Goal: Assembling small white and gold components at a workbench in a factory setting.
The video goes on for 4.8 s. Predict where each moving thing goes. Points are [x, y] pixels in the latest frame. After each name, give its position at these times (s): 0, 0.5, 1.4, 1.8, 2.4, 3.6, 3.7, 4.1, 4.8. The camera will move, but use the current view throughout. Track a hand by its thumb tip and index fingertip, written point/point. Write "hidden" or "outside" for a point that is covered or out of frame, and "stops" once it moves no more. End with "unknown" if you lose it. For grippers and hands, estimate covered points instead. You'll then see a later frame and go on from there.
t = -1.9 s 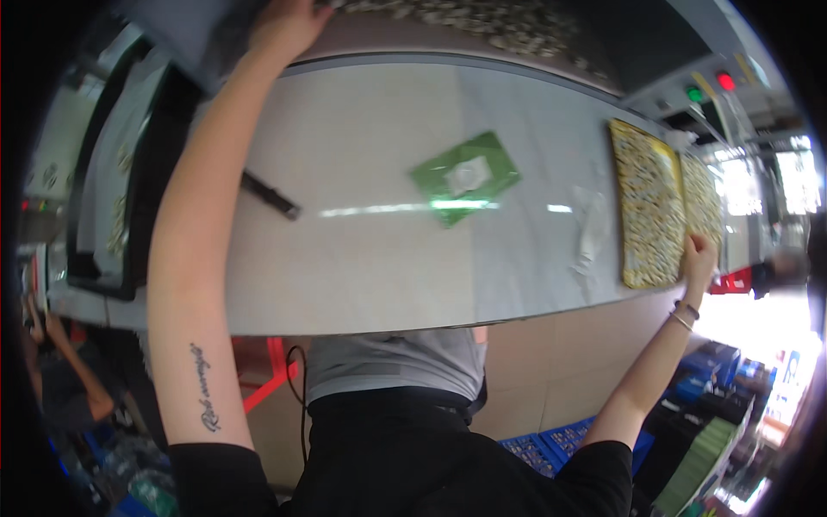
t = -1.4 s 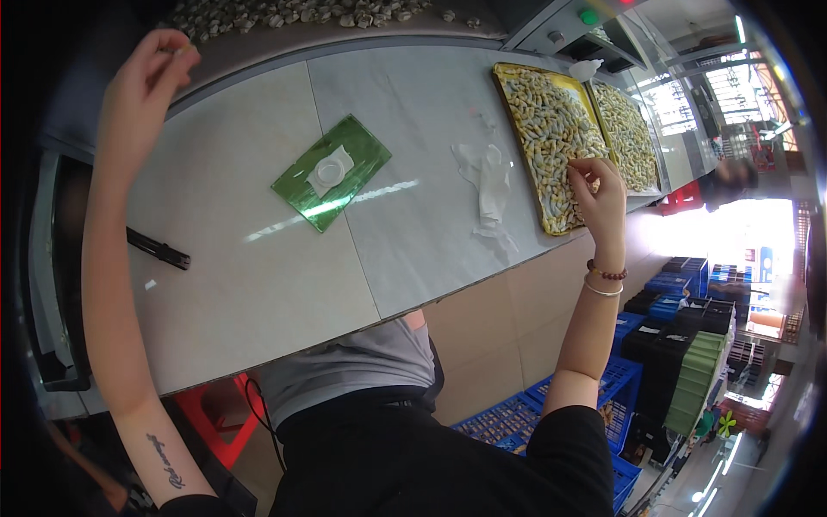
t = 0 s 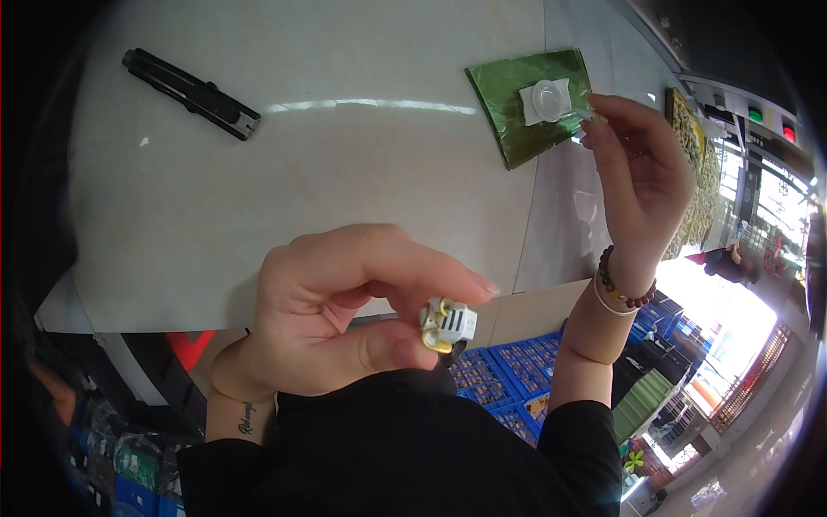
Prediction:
white and gold figurine torso: [447, 324] [429, 293] [431, 303] [438, 307] [440, 304] [455, 315] [457, 304] [429, 289] [402, 295]
white and gold figurine arm: [585, 115] [563, 103] [493, 305] [483, 313] [469, 316] [489, 346] [489, 335] [455, 285] [399, 289]
left hand: [449, 365]/[444, 264] [462, 341]/[458, 231] [411, 334]/[420, 270] [427, 338]/[430, 273] [427, 329]/[434, 289] [448, 347]/[473, 285] [445, 335]/[483, 278] [409, 290]/[459, 267] [359, 292]/[439, 266]
right hand: [600, 126]/[598, 105] [582, 112]/[579, 99] [512, 338]/[524, 281] [505, 352]/[524, 292] [445, 298]/[496, 304] [742, 218]/[745, 216] [723, 214]/[724, 212] [704, 209]/[703, 212] [627, 198]/[628, 170]

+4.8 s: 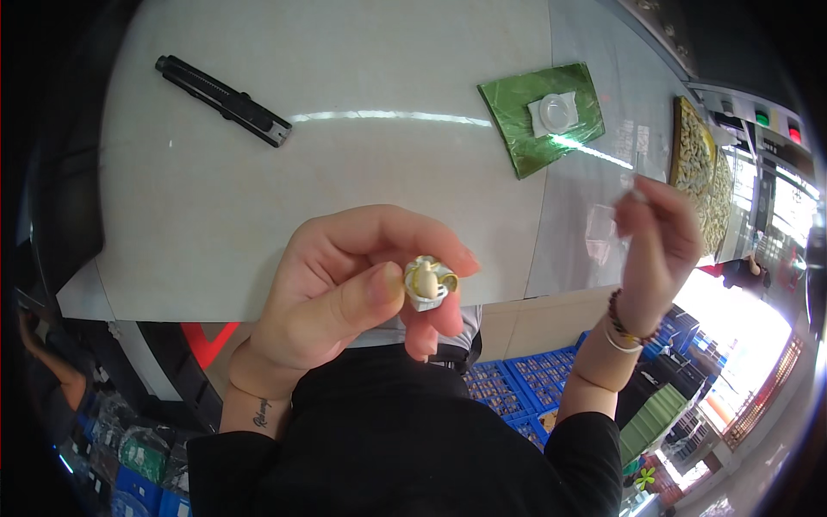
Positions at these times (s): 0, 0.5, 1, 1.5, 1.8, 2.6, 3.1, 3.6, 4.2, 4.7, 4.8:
white and gold figurine torso: [428, 284] [434, 275] [435, 276] [438, 277] [440, 283] [445, 298] [448, 291] [447, 295] [458, 352] [460, 359] [460, 359]
white and gold figurine arm: [425, 279] [442, 283] [449, 292] [455, 294] [456, 302] [459, 322] [473, 309] [468, 325] [480, 381] stops
white and gold figurine arm: [637, 196] [616, 143] [606, 141] [582, 128] [581, 128] [519, 319] [499, 315] [487, 307] [495, 351] stops
left hand: [392, 277]/[462, 263] [420, 283]/[451, 249] [422, 286]/[452, 255] [417, 285]/[453, 256] unknown
right hand: [638, 210]/[639, 183] [611, 154]/[624, 135] [609, 154]/[608, 130] [592, 139]/[596, 128] [591, 138]/[595, 127] [515, 359]/[551, 315] [461, 341]/[522, 314] [452, 328]/[515, 312] [472, 346]/[503, 340] [476, 344]/[508, 345] [482, 343]/[510, 345]

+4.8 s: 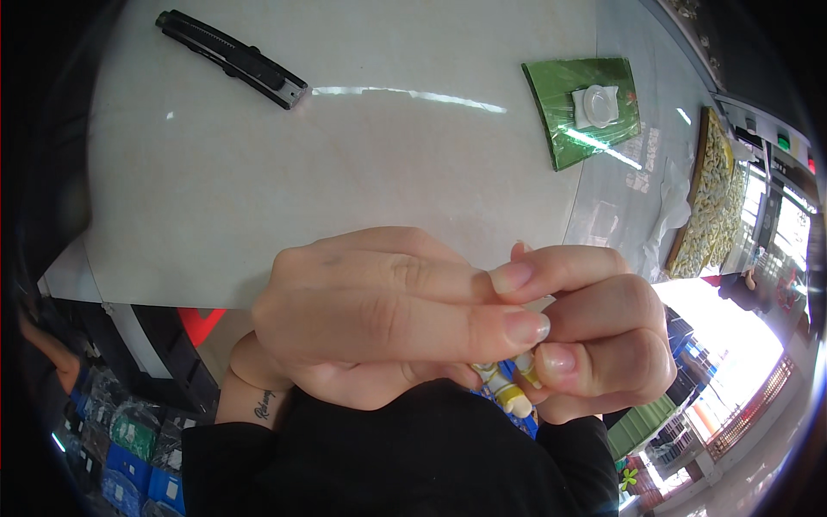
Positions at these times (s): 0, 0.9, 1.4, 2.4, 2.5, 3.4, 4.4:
white and gold figurine torso: [483, 368] hidden hidden [491, 320] [484, 310] [487, 319] [473, 276]
white and gold figurine arm: [510, 397] [510, 402] [510, 403] [523, 351] [519, 337] [531, 318] [489, 298]
white and gold figurine arm: [527, 367] [528, 375] [527, 375] [536, 326] [530, 316] [535, 293] [506, 310]
left hand: [467, 341]/[501, 334] [471, 340]/[503, 341] [478, 347]/[507, 336] [492, 367]/[486, 288] [495, 371]/[491, 278] [481, 381]/[475, 286] [472, 298]/[453, 215]
right hand: [508, 351]/[542, 357] [510, 374]/[542, 365] [504, 382]/[548, 355] [517, 386]/[546, 301] [508, 385]/[545, 290] [527, 329]/[545, 257] [487, 341]/[531, 267]

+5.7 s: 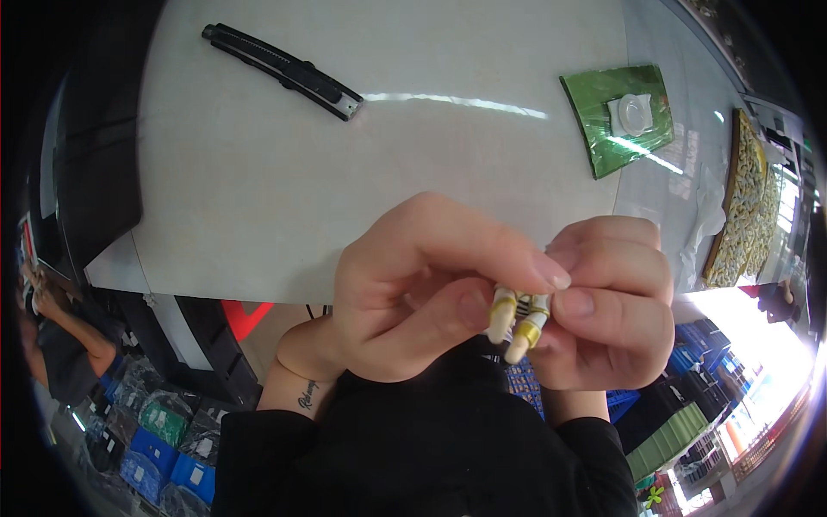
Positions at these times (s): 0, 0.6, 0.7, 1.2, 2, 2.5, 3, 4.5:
white and gold figurine torso: [521, 306] [527, 319] [524, 324] [526, 330] [528, 340] hidden hidden [529, 335]
white and gold figurine arm: [501, 315] [525, 338] [524, 342] [520, 353] [523, 364] [519, 377] [518, 387] [528, 361]
white and gold figurine arm: [527, 332] [546, 342] [543, 346] [539, 352] [545, 357] [542, 369] [542, 378] [549, 352]
left hand: [495, 321]/[520, 266] [499, 321]/[529, 284] [501, 315]/[533, 289] [506, 310]/[543, 311] [507, 333]/[536, 308] [504, 315]/[547, 317] [495, 322]/[546, 330] [516, 344]/[532, 294]
right hand: [487, 352]/[566, 295] [494, 386]/[566, 321] [496, 385]/[563, 319] [500, 389]/[562, 319] [498, 388]/[598, 374] [494, 392]/[595, 369] [497, 402]/[596, 372] [510, 403]/[593, 356]

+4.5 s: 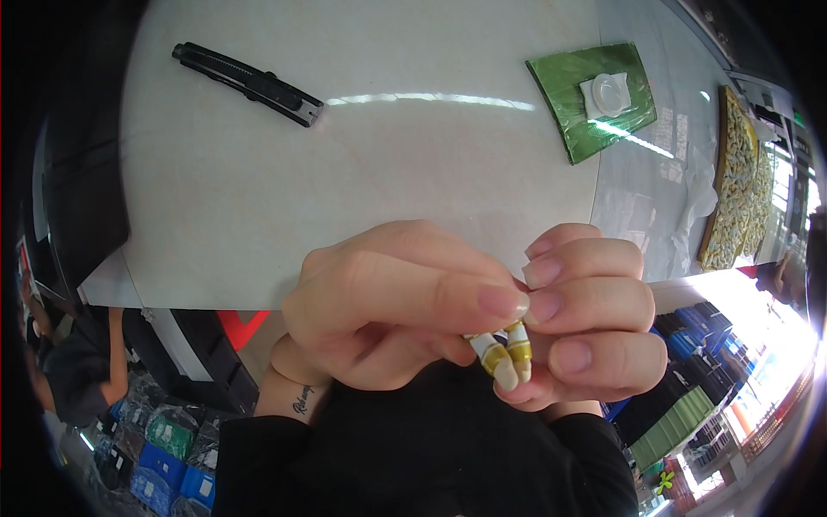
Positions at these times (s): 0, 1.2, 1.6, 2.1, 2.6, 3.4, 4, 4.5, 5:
white and gold figurine torso: [498, 335] [481, 318] [484, 317] hidden hidden hidden hidden hidden hidden
white and gold figurine arm: [498, 362] [488, 339] [499, 334] hidden hidden hidden hidden hidden hidden
white and gold figurine torso: hidden hidden hidden hidden hidden outside [505, 317] [490, 285] [500, 281]
white and gold figurine arm: hidden hidden hidden hidden hidden hidden [663, 221] [644, 114] [623, 104]
left hand: [486, 344]/[497, 292] [443, 348]/[464, 266] [457, 355]/[457, 265] [45, 234]/[42, 224] unknown
right hand: [482, 405]/[568, 355] [466, 356]/[523, 291] [468, 333]/[512, 285] [769, 252]/[772, 244] [742, 216]/[743, 211] [733, 239]/[720, 226] [670, 229]/[670, 208] [662, 130]/[664, 114] [645, 117]/[643, 103]

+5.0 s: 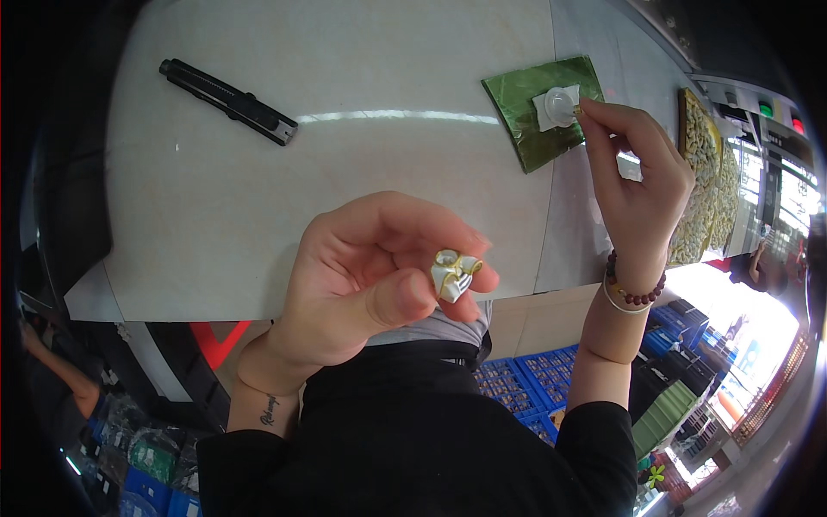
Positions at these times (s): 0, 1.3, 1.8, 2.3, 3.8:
white and gold figurine torso: [454, 275] [458, 286] [463, 293] [465, 283] [433, 280]
white and gold figurine arm: [574, 111] [491, 296] [489, 307] [487, 294] [442, 275]
left hand: [421, 299]/[468, 228] [437, 306]/[467, 259] [448, 312]/[472, 270] [444, 285]/[489, 263] [397, 282]/[470, 257]
right hand: [595, 122]/[593, 109] [490, 286]/[534, 291] [491, 288]/[526, 308] [752, 262]/[765, 228] [635, 167]/[639, 141]

